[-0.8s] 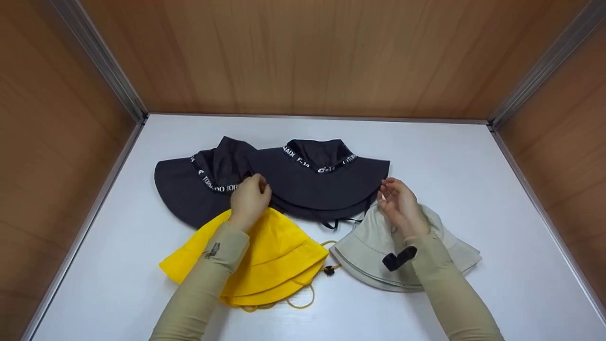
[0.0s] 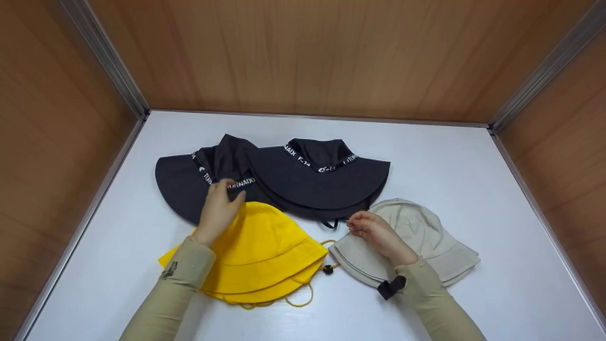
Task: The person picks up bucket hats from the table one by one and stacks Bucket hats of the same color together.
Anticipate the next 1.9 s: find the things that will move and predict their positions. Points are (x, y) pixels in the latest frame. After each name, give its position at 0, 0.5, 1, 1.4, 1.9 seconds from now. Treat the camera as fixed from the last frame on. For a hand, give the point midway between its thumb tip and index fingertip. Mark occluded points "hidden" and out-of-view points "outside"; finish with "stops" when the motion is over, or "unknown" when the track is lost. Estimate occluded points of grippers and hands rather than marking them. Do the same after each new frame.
left hand: (235, 187) (177, 186) (162, 195) (171, 200) (178, 197)

